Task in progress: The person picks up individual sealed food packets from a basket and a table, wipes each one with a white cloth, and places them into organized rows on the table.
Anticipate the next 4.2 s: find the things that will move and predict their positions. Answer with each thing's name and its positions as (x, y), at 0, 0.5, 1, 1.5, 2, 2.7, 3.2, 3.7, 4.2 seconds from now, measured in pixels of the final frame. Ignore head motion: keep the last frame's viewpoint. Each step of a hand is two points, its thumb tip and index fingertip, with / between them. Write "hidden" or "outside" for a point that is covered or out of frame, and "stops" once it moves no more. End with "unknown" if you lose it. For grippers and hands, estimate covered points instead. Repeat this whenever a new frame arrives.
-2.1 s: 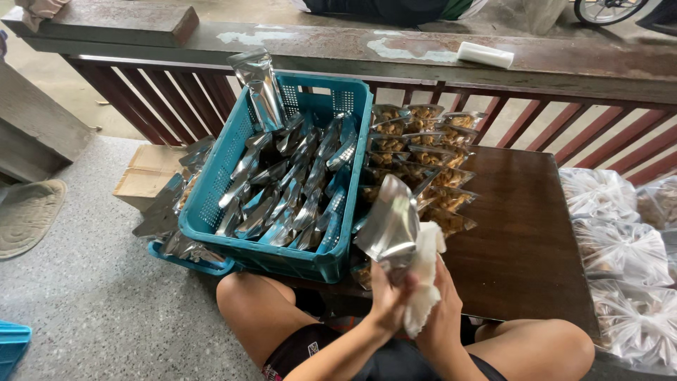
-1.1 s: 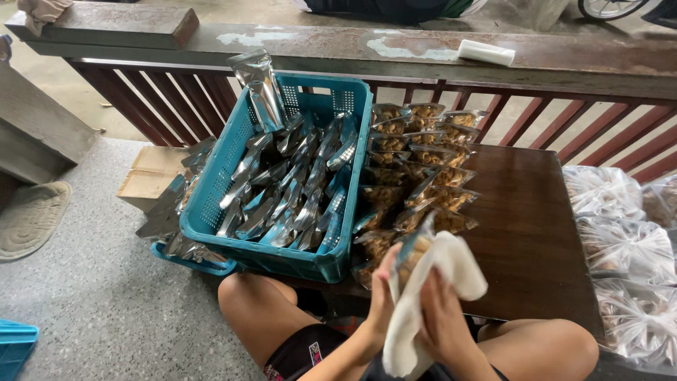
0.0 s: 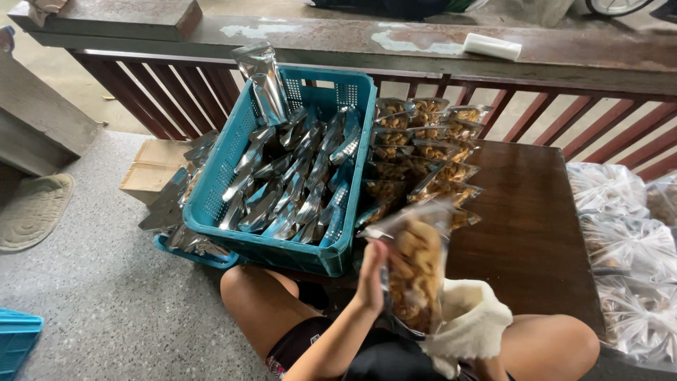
white cloth: (469, 321) (469, 319) (432, 290) (458, 286) (433, 230) (367, 227) (372, 219) (436, 288) (446, 323)
clear and foil snack packet: (413, 270) (505, 285) (452, 245) (451, 243) (446, 241) (440, 239) stops
clear and foil snack packet: (264, 83) (264, 83) (264, 83) (264, 83) (264, 83) (251, 77) (302, 119) (396, 267) (379, 321)
left hand: (378, 245)/(409, 229) (496, 279)/(499, 272) (446, 236)/(449, 233) (441, 235)/(454, 225) (371, 187)/(368, 172) (257, 96)/(252, 102) (296, 137)/(293, 141) (377, 242)/(367, 208) (379, 249)/(384, 261)
right hand: (445, 315)/(463, 282) (500, 300)/(508, 286) (446, 256)/(456, 246) (482, 277)/(473, 265) (409, 213)/(408, 188) (348, 215)/(347, 208) (360, 195)/(354, 187) (418, 264)/(405, 255) (457, 308)/(444, 298)

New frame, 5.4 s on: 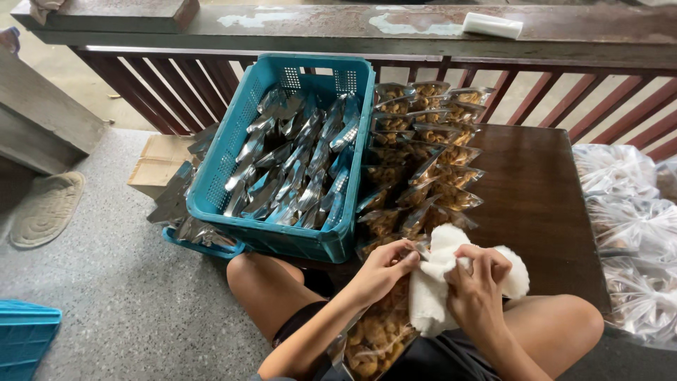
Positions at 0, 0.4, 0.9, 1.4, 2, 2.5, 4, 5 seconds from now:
white cloth: (444, 277) (441, 276) (428, 281) (435, 297) (441, 289) (468, 275) (443, 285) (434, 249)
clear and foil snack packet: (381, 321) (378, 320) (369, 331) (377, 339) (383, 332) (393, 324) (384, 315) (416, 249)
left hand: (419, 255)/(424, 256) (424, 256)/(422, 257) (415, 263)/(417, 256) (422, 270)/(428, 262) (416, 264)/(426, 259) (407, 262)/(414, 256) (393, 252)/(400, 246) (412, 264)/(422, 222)
right hand: (451, 285)/(448, 274) (443, 281)/(449, 267) (431, 289)/(434, 261) (441, 293)/(428, 269) (453, 304)/(448, 277) (467, 302)/(473, 273) (451, 288)/(449, 260) (411, 265)/(430, 221)

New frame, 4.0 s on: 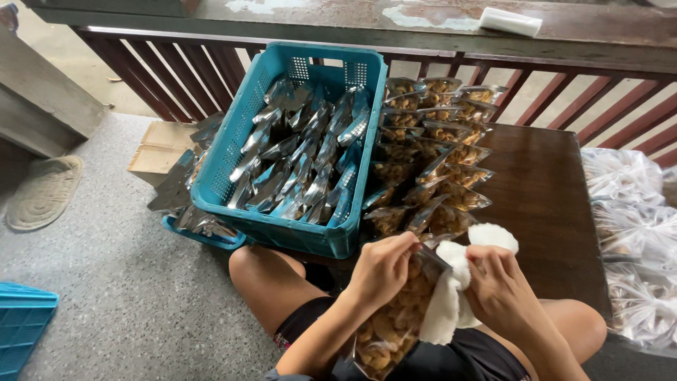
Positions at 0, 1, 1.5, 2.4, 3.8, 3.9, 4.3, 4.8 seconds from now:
white cloth: (455, 284) (447, 247) (431, 267) (440, 277) (455, 316) (460, 321) (451, 311) (464, 295)
clear and foil snack packet: (397, 312) (431, 247) (408, 201) (425, 211) (526, 232) (541, 268) (494, 263) (467, 249)
left hand: (407, 249)/(415, 243) (427, 262)/(435, 220) (403, 237)/(388, 192) (416, 241)/(393, 185) (505, 265)/(495, 219) (516, 282)/(521, 244) (473, 270)/(481, 246) (464, 275)/(474, 253)
right hand: (463, 287)/(461, 259) (422, 263)/(444, 219) (417, 275)/(429, 245) (414, 304)/(450, 254) (465, 296)/(495, 265) (476, 299)/(500, 277) (461, 270)/(491, 251) (478, 266)/(486, 265)

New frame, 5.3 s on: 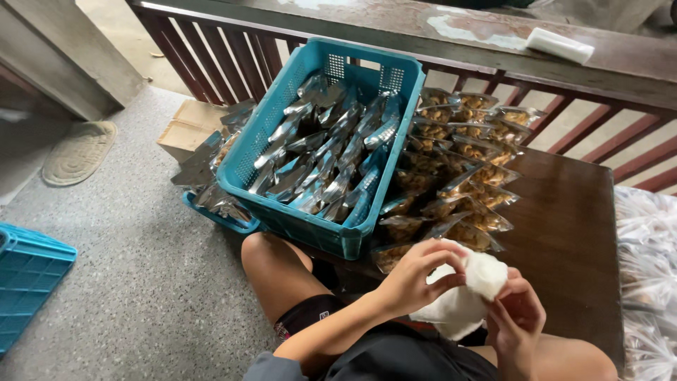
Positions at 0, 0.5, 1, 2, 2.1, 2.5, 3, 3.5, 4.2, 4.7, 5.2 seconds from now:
white cloth: (463, 291) (399, 262) (436, 268) (427, 303) (438, 289) (429, 316) (433, 301) (422, 293) (435, 305) (440, 302) (440, 298)
clear and foil snack packet: (358, 210) (358, 210) (358, 210) (375, 218) (371, 236) (366, 304) (371, 302) (372, 312) (377, 308) (380, 310) (383, 308)
left hand: (465, 285)/(460, 264) (442, 280)/(447, 269) (392, 220)/(403, 206) (426, 274)/(421, 268) (431, 291)/(432, 272) (401, 248)/(408, 235) (397, 248)/(396, 255) (403, 261)/(402, 265) (399, 252)/(406, 265) (398, 252)/(405, 267) (393, 274)/(402, 268)
right hand: (488, 298)/(497, 295) (443, 258)/(443, 248) (423, 262)/(425, 251) (402, 266)/(405, 253) (411, 273)/(415, 260) (413, 290)/(418, 275) (417, 293)/(423, 278) (406, 277)/(412, 256) (424, 311)/(415, 289) (426, 312)/(421, 286) (426, 289)/(424, 270)

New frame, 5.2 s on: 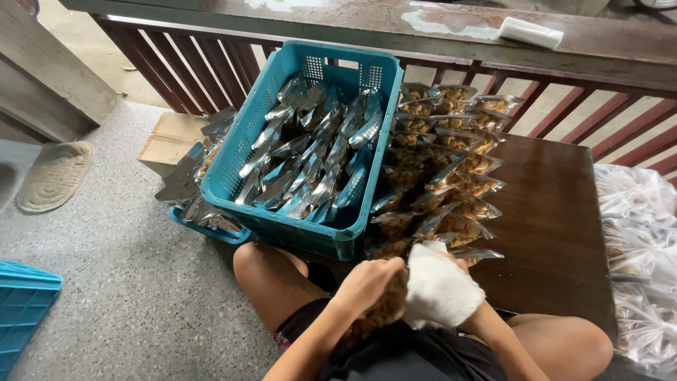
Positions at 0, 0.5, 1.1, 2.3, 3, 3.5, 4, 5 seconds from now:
white cloth: (437, 289) (439, 300) (448, 297) (434, 303) (451, 231) (440, 256) (451, 305) (440, 267)
clear and foil snack packet: (383, 305) (384, 305) (393, 303) (425, 225) (429, 268) (404, 236) (392, 221) (421, 238)
left hand: (389, 270)/(398, 263) (392, 255)/(397, 254) (400, 248)/(407, 244) (427, 244)/(407, 204) (419, 296)/(429, 224) (392, 284)/(418, 221) (345, 217)/(374, 220) (407, 279)/(413, 225)
right hand: (423, 281)/(419, 263) (434, 301)/(440, 263) (440, 295)/(453, 261) (417, 286)/(419, 263) (416, 229)/(420, 203) (416, 250)/(436, 201) (426, 266)/(439, 235) (430, 251)/(450, 224)

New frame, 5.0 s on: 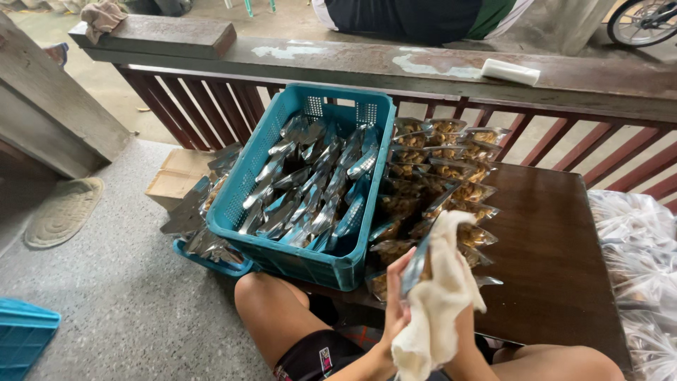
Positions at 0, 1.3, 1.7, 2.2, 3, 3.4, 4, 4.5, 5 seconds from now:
white cloth: (439, 296) (592, 229) (536, 177) (551, 184) (491, 244) (412, 285) (412, 335) (439, 347) (423, 332)
clear and foil snack packet: (417, 267) (559, 202) (526, 158) (536, 144) (507, 163) stops
clear and foil snack packet: (323, 240) hidden hidden hidden (344, 249) (338, 238) (382, 277) (430, 296) (376, 304)
left hand: (405, 309)/(409, 254) (561, 172)/(565, 168) (519, 140)/(526, 139) (518, 140)/(526, 129) (356, 247)/(339, 240) (346, 227)/(341, 226) (413, 294)/(404, 293) (434, 326)/(431, 304) (363, 267)/(368, 266)
right hand: (429, 281)/(447, 252) (608, 205)/(602, 196) (547, 165)/(548, 151) (568, 181)/(565, 177) (536, 257)/(536, 235) (445, 281)/(443, 256) (417, 337)/(431, 285) (465, 309)/(470, 291) (478, 286)/(453, 275)

